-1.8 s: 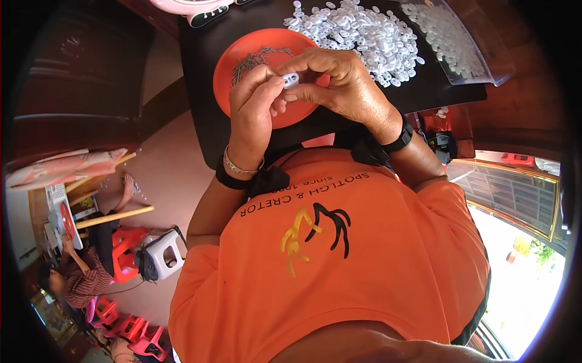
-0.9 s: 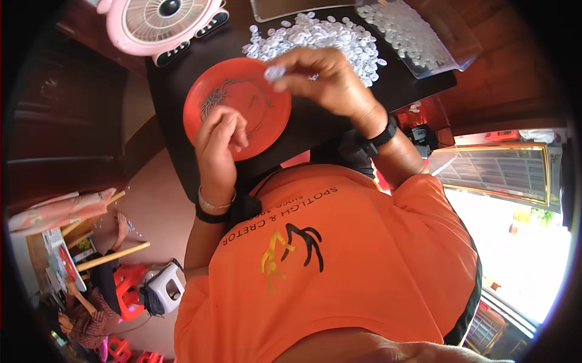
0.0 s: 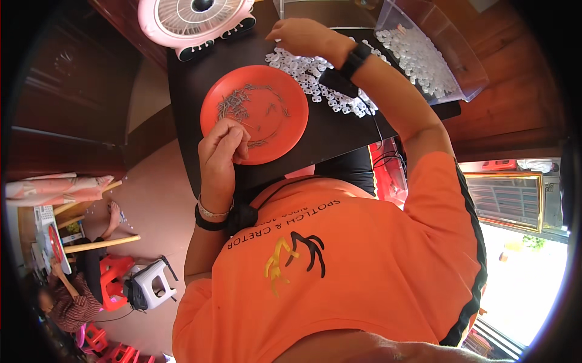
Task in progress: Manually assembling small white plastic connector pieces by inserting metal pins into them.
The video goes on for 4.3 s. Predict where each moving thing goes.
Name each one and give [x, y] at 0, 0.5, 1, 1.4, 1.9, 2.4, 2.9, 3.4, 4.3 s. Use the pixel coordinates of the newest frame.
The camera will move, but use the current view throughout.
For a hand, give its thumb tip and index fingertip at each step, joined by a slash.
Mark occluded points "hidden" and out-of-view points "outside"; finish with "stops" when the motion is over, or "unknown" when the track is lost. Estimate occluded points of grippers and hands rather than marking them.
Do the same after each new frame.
white plastic connector insert: hidden hidden hidden hidden hidden [278, 72] [236, 118] [230, 124] [231, 127]
right hand: [281, 45]/[273, 39] [319, 60]/[309, 55] [330, 36]/[327, 34] [325, 58]/[320, 55] [314, 43]/[313, 38] [277, 69]/[280, 67] [243, 119]/[240, 114] [259, 115]/[253, 110] [274, 121]/[269, 117]

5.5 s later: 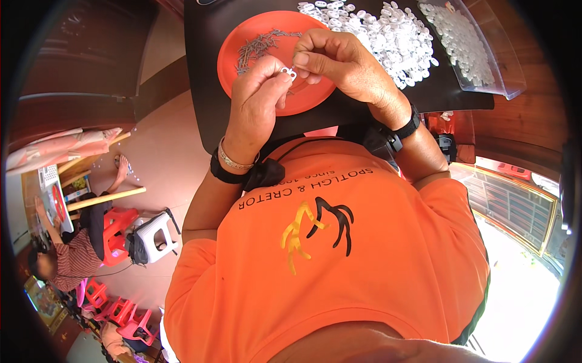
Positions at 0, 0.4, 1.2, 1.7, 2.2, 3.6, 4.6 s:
white plastic connector insert: [288, 73] [290, 73] [285, 75] [290, 71] [278, 67] [271, 70] [283, 73]
small metal pin: [293, 66] [290, 69] [288, 68] [294, 64] hidden [274, 64] hidden
white oval connector shell: hidden hidden hidden [339, 31] [281, 57] [291, 51] [283, 64]
left hand: [286, 74]/[286, 87] [289, 76]/[287, 91] [281, 76]/[283, 88] [285, 72]/[289, 83] [272, 69]/[284, 77] [263, 71]/[275, 80] [278, 73]/[280, 87]
right hand: [297, 60]/[294, 66] [293, 67]/[293, 70] [356, 37]/[353, 30] [346, 31]/[341, 27] [294, 59]/[278, 47] [298, 53]/[280, 41] [294, 63]/[282, 58]

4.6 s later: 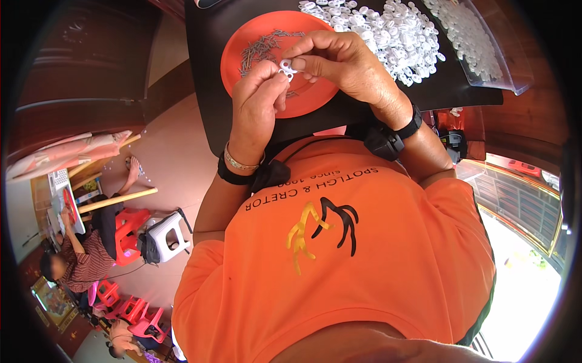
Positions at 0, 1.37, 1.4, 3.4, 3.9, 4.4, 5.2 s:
left hand: [282, 75]/[284, 88] [274, 66]/[288, 73] [275, 66]/[289, 73] [269, 76]/[285, 85] [273, 75]/[288, 84] [272, 77]/[288, 86] [304, 65]/[317, 82]
right hand: [297, 64]/[285, 59] [291, 81]/[285, 62] [291, 81]/[286, 64] [379, 20]/[378, 16] [386, 49]/[384, 44] [382, 48]/[382, 43] [340, 55]/[340, 51]

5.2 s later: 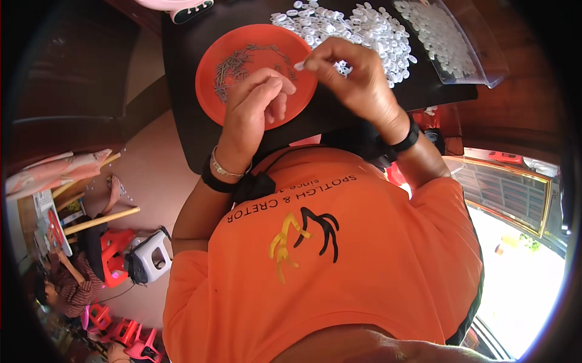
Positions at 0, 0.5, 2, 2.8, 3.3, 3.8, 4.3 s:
white plastic connector insert: [300, 65] [270, 86] [233, 82] [244, 81] [248, 81] [252, 82] [246, 85]
left hand: [275, 79]/[289, 95] [260, 85]/[275, 96] [227, 86]/[238, 95] [244, 85]/[254, 97] [244, 83]/[255, 99] [250, 86]/[256, 104] [245, 87]/[252, 105]
right hand: [310, 67]/[310, 63] [288, 101]/[280, 89] [268, 51]/[265, 50] [255, 73]/[251, 78] [254, 69]/[252, 77] [256, 73]/[256, 78] [276, 56]/[283, 59]

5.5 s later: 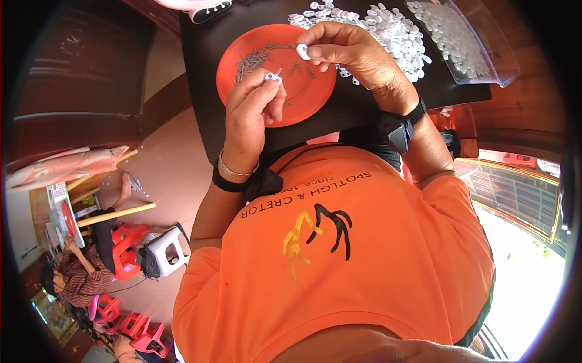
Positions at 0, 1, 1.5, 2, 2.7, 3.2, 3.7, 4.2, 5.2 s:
white plastic connector insert: [273, 78] [254, 75] [264, 79] [266, 80] [266, 76] [274, 75] [274, 79] hidden hidden
small metal pin: [279, 72] [257, 68] [269, 72] [270, 75] hidden hidden hidden hidden hidden
white oval connector shell: [303, 52] [271, 83] [275, 64] [274, 69] [269, 68] [274, 68] [274, 74] [293, 87] [340, 123]
left hand: [271, 80]/[279, 97] [251, 78]/[264, 92] [263, 83]/[268, 96] [265, 81]/[272, 96] [263, 78]/[278, 87] [262, 73]/[283, 80] [261, 73]/[282, 78] [239, 78]/[262, 78] [320, 112]/[333, 125]
right hand: [311, 52]/[301, 46] [278, 83]/[270, 81] [281, 61]/[277, 66] [278, 67]/[277, 72] [277, 79]/[269, 66] [281, 83]/[274, 61] [274, 87]/[267, 66] [264, 96]/[263, 79] [328, 142]/[340, 115]

